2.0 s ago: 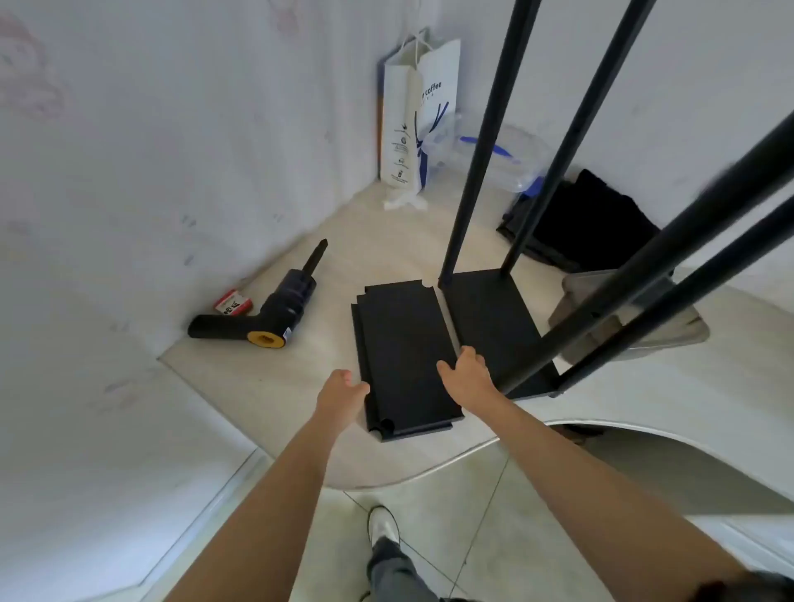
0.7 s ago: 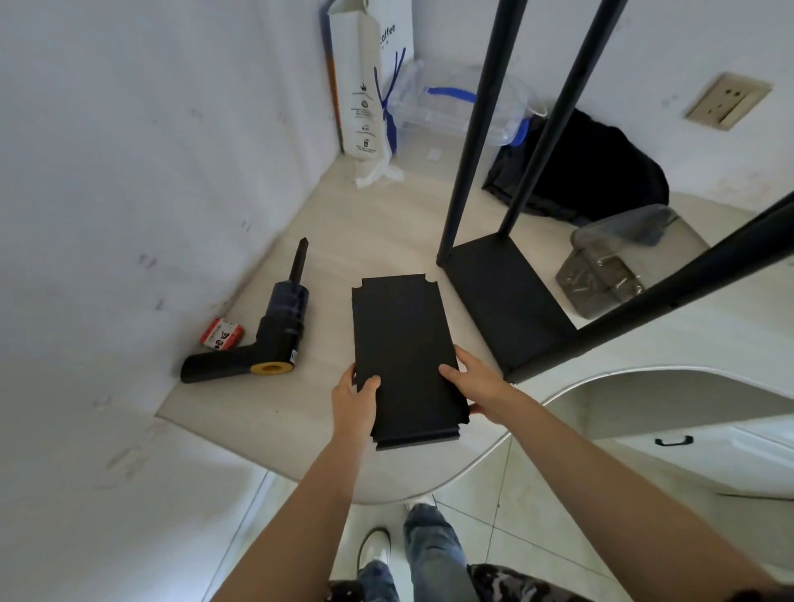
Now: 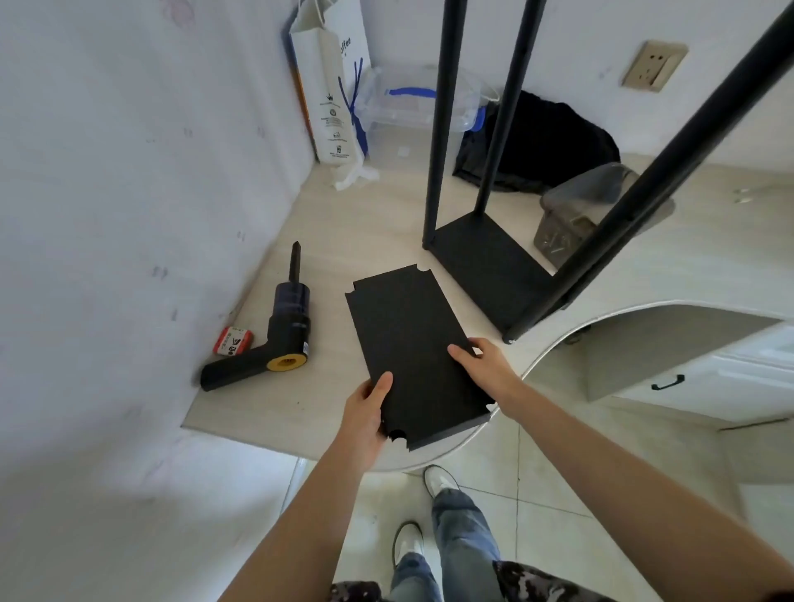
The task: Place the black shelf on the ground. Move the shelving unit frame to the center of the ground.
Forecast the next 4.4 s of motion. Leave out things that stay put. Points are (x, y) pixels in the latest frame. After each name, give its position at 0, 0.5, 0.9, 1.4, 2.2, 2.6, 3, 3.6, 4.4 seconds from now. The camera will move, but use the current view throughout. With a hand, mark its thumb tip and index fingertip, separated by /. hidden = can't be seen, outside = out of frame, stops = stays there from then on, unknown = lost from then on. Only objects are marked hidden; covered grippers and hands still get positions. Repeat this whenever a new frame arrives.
black notched shelf panel: (414, 353) (481, 414) (640, 523) outside outside outside stops
left hand: (391, 375)/(397, 379) (472, 460)/(457, 445) (644, 567)/(624, 540) outside outside outside outside/(612, 600) (637, 600)/(635, 596) (733, 516)/(759, 511)
right hand: (451, 343)/(461, 343) (539, 426)/(544, 414) (742, 589)/(740, 576) outside outside outside outside outside (791, 535)/(789, 511)

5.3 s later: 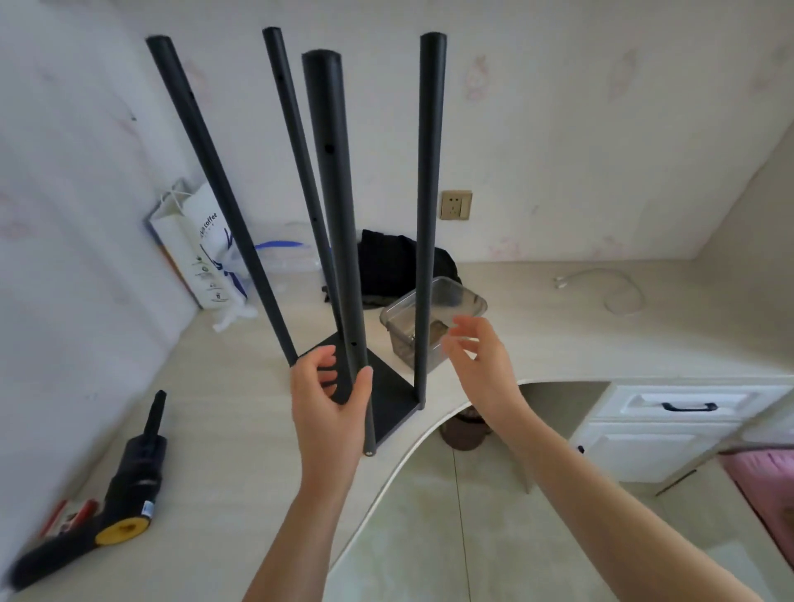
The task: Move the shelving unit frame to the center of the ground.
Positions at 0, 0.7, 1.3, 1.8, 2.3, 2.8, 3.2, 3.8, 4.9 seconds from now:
black four-post shelving frame: (368, 387) (383, 384) (374, 389) (366, 455) outside outside outside outside outside
left hand: (364, 367)/(336, 348) (365, 265)/(365, 301) (331, 252)/(326, 286) (347, 238)/(332, 290) outside/(775, 559) unknown
right hand: (447, 335)/(452, 314) (409, 212)/(412, 225) (401, 194)/(413, 216) (467, 191)/(477, 223) outside unknown

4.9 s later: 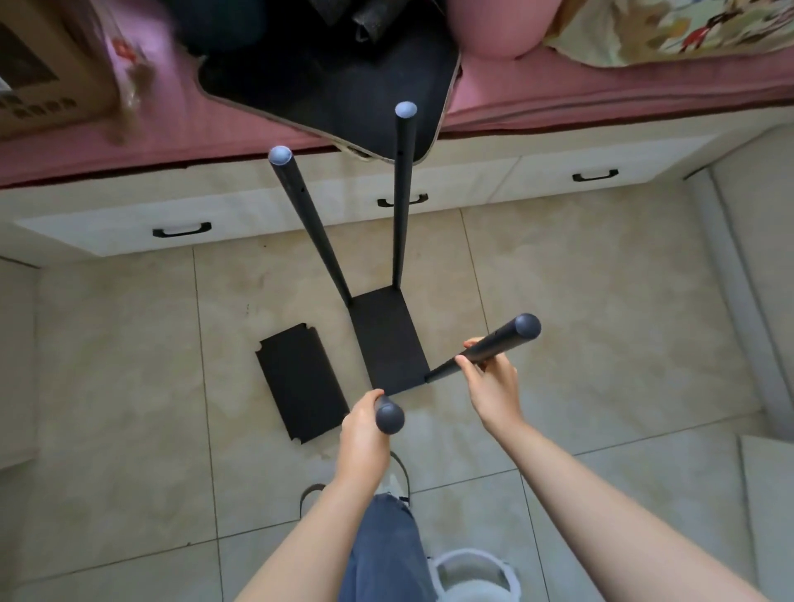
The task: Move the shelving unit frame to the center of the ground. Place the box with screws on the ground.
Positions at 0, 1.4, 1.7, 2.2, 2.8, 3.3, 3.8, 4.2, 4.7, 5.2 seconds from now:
left hand: (387, 412)/(388, 395) (291, 466)/(317, 441) outside unknown
right hand: (462, 355)/(466, 347) (430, 430)/(410, 403) (19, 556)/(13, 486) unknown

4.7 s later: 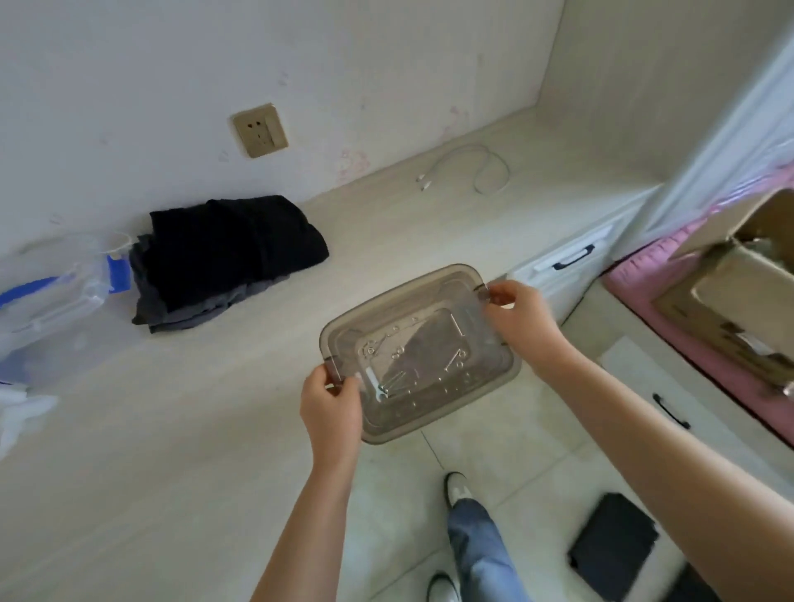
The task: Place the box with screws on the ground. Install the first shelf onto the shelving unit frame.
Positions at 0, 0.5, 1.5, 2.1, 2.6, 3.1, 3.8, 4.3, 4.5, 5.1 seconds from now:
translucent gray box of screws: (419, 354) (656, 502) outside outside outside outside outside outside outside outside
left hand: (349, 380)/(351, 376) (564, 479)/(562, 483) outside outside outside outside outside outside outside outside
right hand: (488, 305)/(479, 294) (784, 509)/(775, 489) outside outside outside outside outside outside outside outside

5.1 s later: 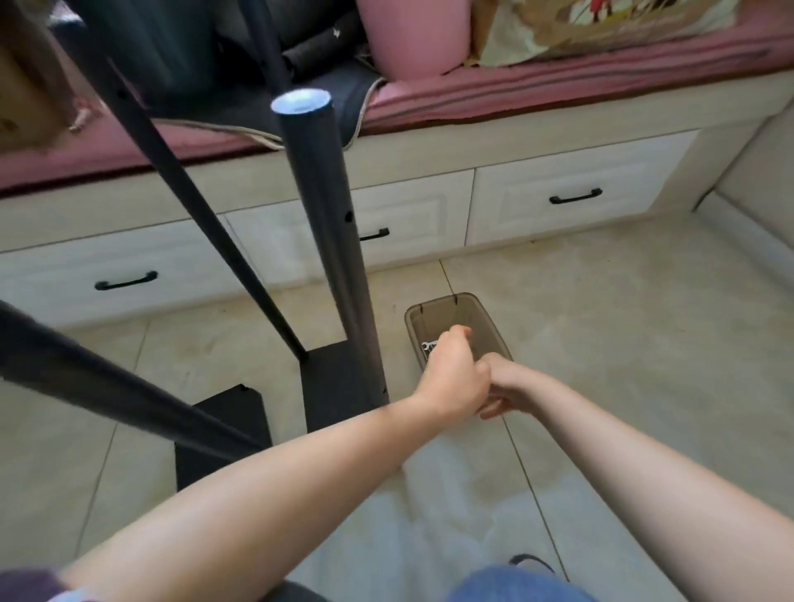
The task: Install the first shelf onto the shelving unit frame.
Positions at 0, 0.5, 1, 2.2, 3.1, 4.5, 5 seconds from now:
black notched shelf panel: (223, 428) (223, 428) (223, 428) (223, 428) (223, 428) (223, 428) (238, 469)
black four-post shelving frame: (342, 387) (342, 387) (345, 411) (334, 414) (357, 404) (353, 393) (353, 393)
left hand: (478, 359)/(465, 328) (318, 527)/(304, 525) (270, 461)/(274, 447) (231, 435)/(228, 411) (303, 408)/(297, 388) (178, 525)/(178, 507) (175, 553)/(164, 535)
right hand: (470, 387)/(463, 393) (375, 422)/(380, 372) (363, 385)/(369, 383) (310, 426)/(330, 415) (376, 234)/(397, 207) (283, 471)/(305, 469) (253, 533)/(264, 523)

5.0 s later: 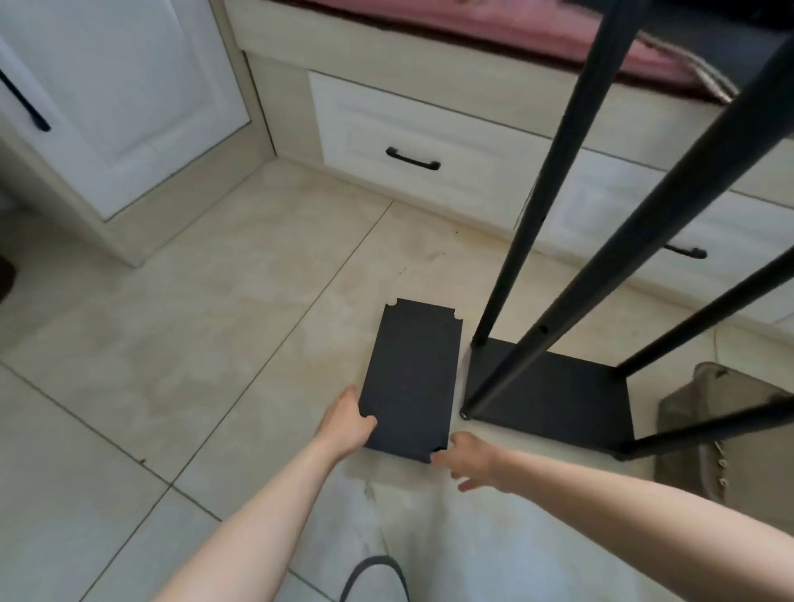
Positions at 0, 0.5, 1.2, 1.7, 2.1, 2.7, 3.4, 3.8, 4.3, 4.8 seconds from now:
black notched shelf panel: (412, 379) (411, 383) (395, 349) (537, 142) hidden hidden outside outside outside outside
left hand: (366, 418)/(356, 393) (372, 404)/(349, 394) (340, 347)/(350, 353) (358, 18)/(408, 74) unknown
right hand: (432, 454)/(436, 449) (438, 440)/(439, 444) (462, 398)/(452, 383) unknown

